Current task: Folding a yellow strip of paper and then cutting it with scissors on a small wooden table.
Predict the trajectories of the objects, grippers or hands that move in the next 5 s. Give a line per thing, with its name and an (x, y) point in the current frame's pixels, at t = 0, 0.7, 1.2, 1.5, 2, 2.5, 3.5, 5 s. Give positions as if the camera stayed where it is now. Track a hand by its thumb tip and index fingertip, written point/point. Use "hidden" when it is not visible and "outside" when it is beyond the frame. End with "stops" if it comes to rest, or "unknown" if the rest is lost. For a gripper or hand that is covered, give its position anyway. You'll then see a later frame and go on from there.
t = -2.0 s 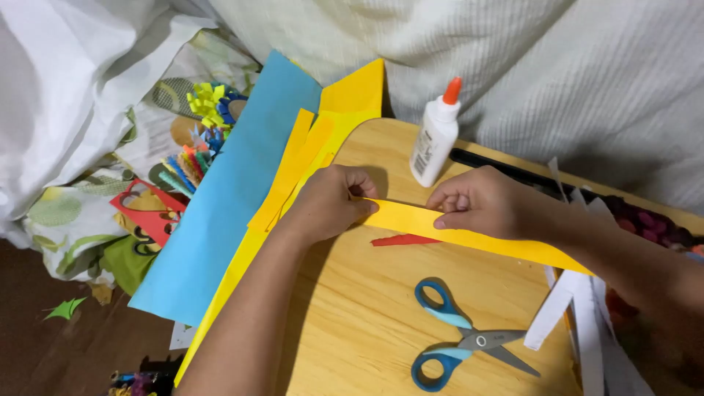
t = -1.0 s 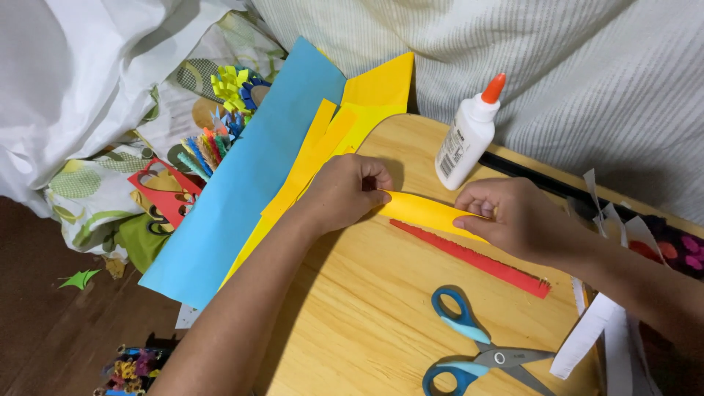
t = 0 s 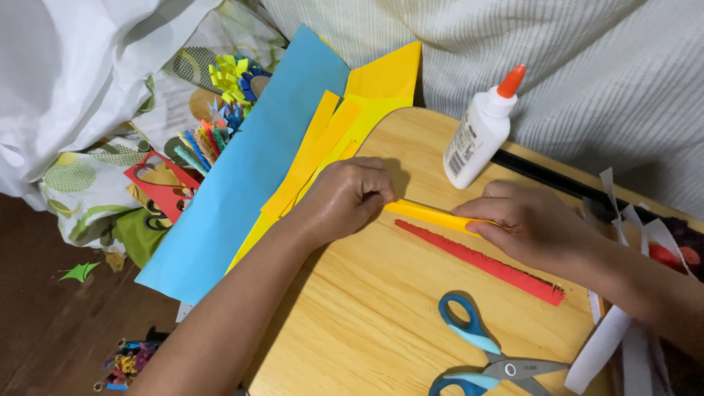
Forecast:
left hand: (391, 196)/(393, 205) (383, 200)/(397, 204) (384, 205)/(398, 206) (384, 205)/(399, 208) (387, 207)/(396, 212) (385, 209)/(393, 213) (405, 224)/(407, 207) (397, 229)/(431, 205)
right hand: (475, 226)/(459, 214) (477, 226)/(451, 222) (477, 227)/(448, 223) (474, 226)/(449, 228) (476, 227)/(447, 228) (478, 229)/(447, 228) (467, 229)/(450, 218) (493, 233)/(462, 224)

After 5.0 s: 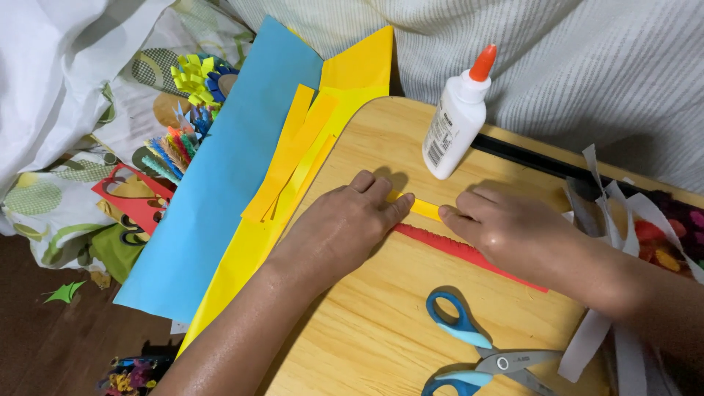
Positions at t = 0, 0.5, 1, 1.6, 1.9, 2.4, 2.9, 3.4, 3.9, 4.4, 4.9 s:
long yellow paper strip: (430, 210) (429, 209) (424, 205) (439, 214) (440, 214) (440, 214) (440, 215) (438, 214) (459, 228) stops
left hand: (377, 223)/(410, 194) (379, 221)/(408, 200) (383, 222)/(389, 198) (394, 224)/(418, 205) (393, 225)/(419, 203) (393, 223)/(417, 205) (393, 222)/(418, 205) (394, 222)/(417, 205) (390, 223)/(408, 203) (406, 237)/(433, 214) (404, 234)/(431, 215)
right hand: (476, 217)/(444, 211) (471, 224)/(457, 224) (471, 212)/(456, 216) (475, 217)/(467, 219) (475, 225)/(463, 221) (476, 229)/(458, 222) (472, 227)/(460, 223) (469, 227)/(463, 228) (485, 230)/(441, 214) (485, 246)/(456, 219) (505, 247)/(474, 231)

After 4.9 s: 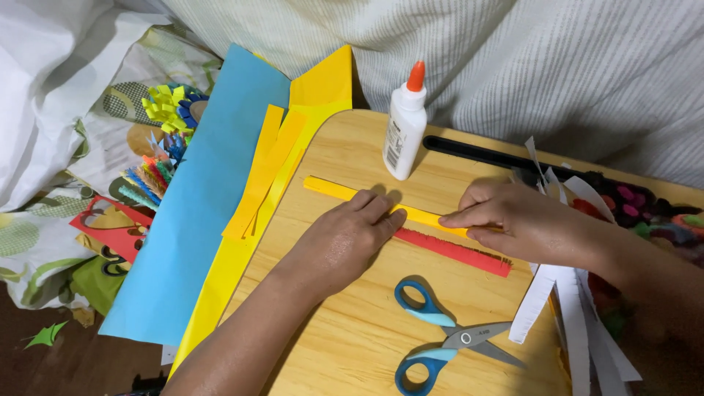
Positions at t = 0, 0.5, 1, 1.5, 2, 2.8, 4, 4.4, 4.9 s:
long yellow paper strip: (427, 219) (422, 212) (408, 219) (385, 219) (383, 222) (398, 203) (368, 202) stops
left hand: (378, 232)/(401, 212) (383, 217)/(399, 180) (378, 206)/(376, 202) (381, 207)/(363, 218) (375, 206)/(363, 213) (337, 195)/(346, 198) (346, 193)/(346, 200) (348, 194)/(345, 201) (355, 196)/(349, 202)
right hand: (473, 235)/(444, 223) (467, 235)/(448, 204) (468, 247)/(445, 217) (455, 265)/(420, 240) (434, 288)/(415, 241) (483, 246)/(442, 218) (423, 278)/(421, 226) (427, 277)/(422, 232) (433, 281)/(429, 232)

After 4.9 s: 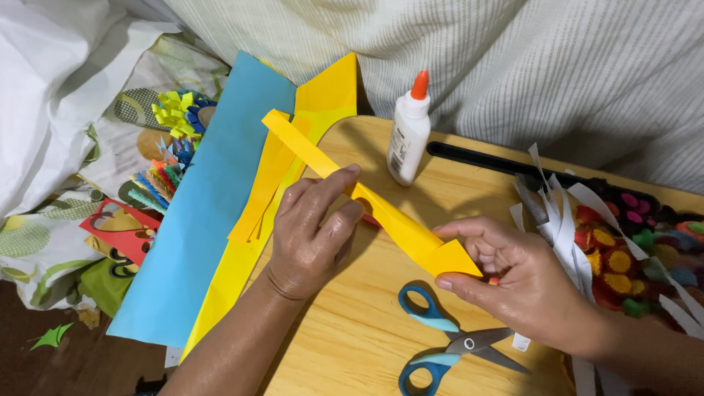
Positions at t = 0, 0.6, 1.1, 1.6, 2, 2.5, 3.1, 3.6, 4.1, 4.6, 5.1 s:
long yellow paper strip: (377, 207) (386, 208) (390, 197) (383, 201) (383, 195) (388, 202) (399, 194) (394, 199) (399, 198) stops
left hand: (361, 201)/(356, 207) (349, 197)/(353, 204) (349, 196)/(353, 189) (345, 195)/(352, 191) (337, 195)/(345, 193) (342, 187)/(344, 185) (337, 186)/(333, 193) (334, 196)/(341, 191) (328, 194)/(332, 196) stops
right hand: (439, 286)/(434, 237) (467, 250)/(457, 237) (503, 198)/(506, 195) (424, 211)/(420, 187) (419, 218)/(410, 192) (441, 200)/(432, 205) (464, 204)/(457, 201) (433, 200)/(427, 202) (438, 195)/(430, 193) (443, 195)/(429, 197) (446, 194)/(432, 196)

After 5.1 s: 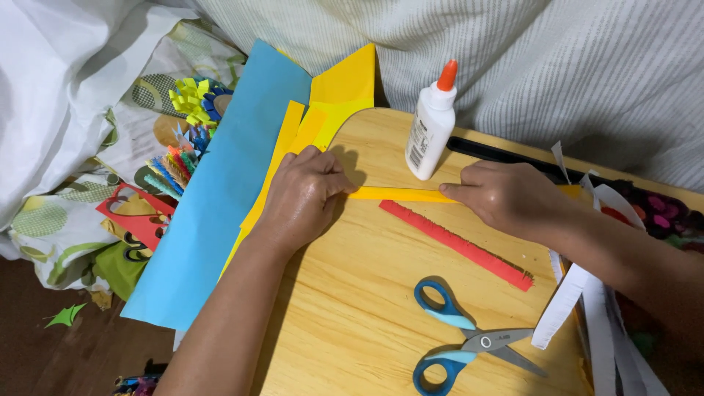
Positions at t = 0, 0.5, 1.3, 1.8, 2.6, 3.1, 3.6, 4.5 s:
long yellow paper strip: (418, 195) (423, 199) (523, 280) (518, 298) (506, 308) (507, 311) (503, 304) (498, 300)
left hand: (345, 188)/(350, 192) (339, 176)/(346, 170) (383, 149)/(382, 119) (444, 182)/(446, 154) (439, 199)/(446, 167) (455, 201)/(445, 203) (447, 195)/(437, 205) (448, 203)/(435, 211)
right hand: (463, 191)/(448, 192) (465, 200)/(459, 202) (448, 166)/(411, 175) (476, 172)/(431, 194) (451, 210)/(431, 221) (452, 219)/(431, 224) (452, 219)/(427, 226) (450, 226)/(424, 234)

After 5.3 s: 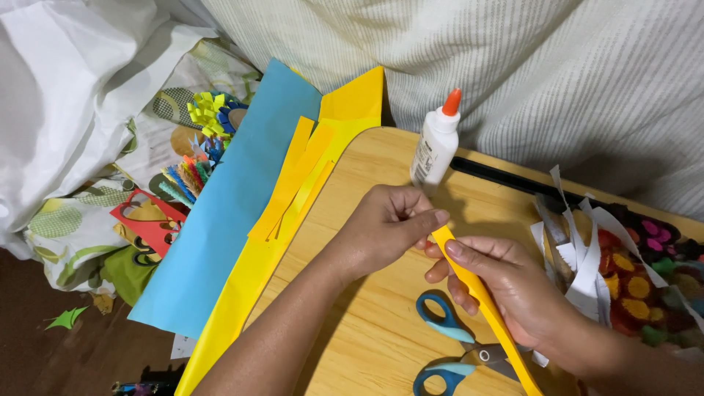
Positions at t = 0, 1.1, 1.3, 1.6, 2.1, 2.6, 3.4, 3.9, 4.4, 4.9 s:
long yellow paper strip: (491, 311) (470, 303) (469, 304) (473, 304) (473, 291) (472, 291) (468, 278) (469, 277) (466, 268) (462, 267)
left hand: (447, 216)/(433, 235) (446, 207)/(435, 229) (445, 206)/(428, 230) (449, 209)/(438, 227) (454, 219)/(446, 238) (452, 218)/(441, 238) (454, 213)/(446, 235) (449, 212)/(442, 232) (462, 222)/(453, 237) (452, 217)/(440, 239)
right hand: (450, 246)/(425, 251) (449, 247)/(437, 251) (448, 248)/(437, 257) (461, 248)/(446, 255) (456, 236)/(441, 248) (455, 244)/(448, 254) (451, 235)/(429, 255) (455, 241)/(436, 259) (456, 233)/(434, 248) (455, 238)/(439, 252)

